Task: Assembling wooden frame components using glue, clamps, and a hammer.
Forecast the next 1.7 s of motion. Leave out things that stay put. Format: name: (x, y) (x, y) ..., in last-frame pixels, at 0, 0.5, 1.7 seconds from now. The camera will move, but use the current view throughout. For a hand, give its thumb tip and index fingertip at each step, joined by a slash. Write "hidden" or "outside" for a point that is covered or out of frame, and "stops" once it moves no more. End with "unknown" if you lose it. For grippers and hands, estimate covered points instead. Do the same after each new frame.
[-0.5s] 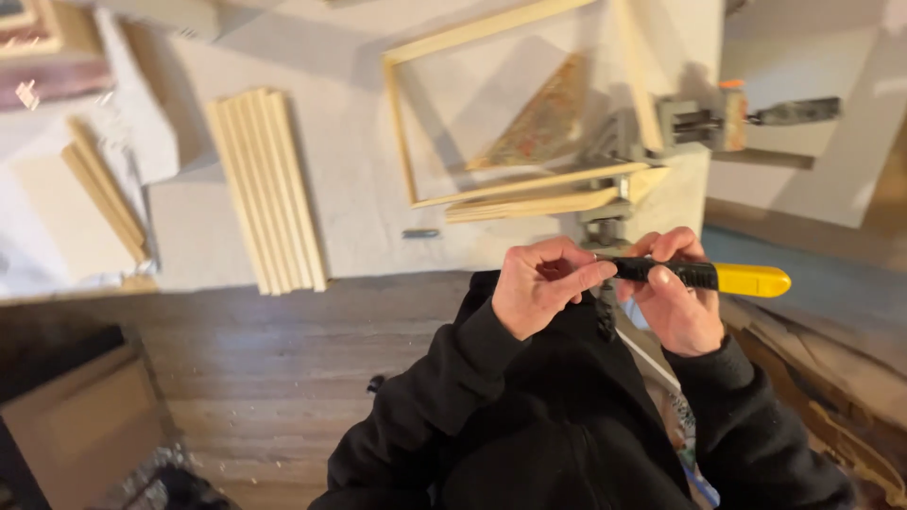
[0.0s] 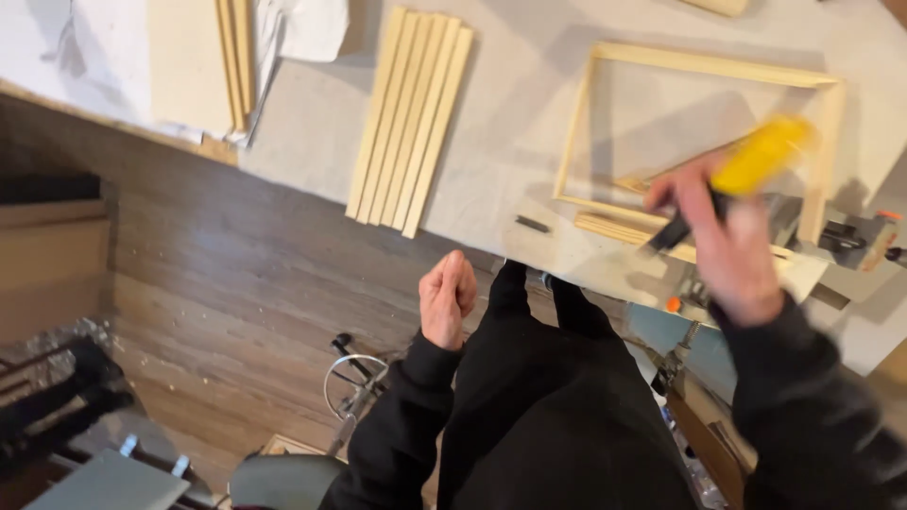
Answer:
yellow and black utility knife: (731, 181) hidden outside
left hand: (451, 254)/(457, 289) (471, 301)/(476, 314) (639, 376)/(631, 310)
right hand: (679, 174)/(672, 195) (490, 37)/(496, 18) (646, 274)/(670, 226)

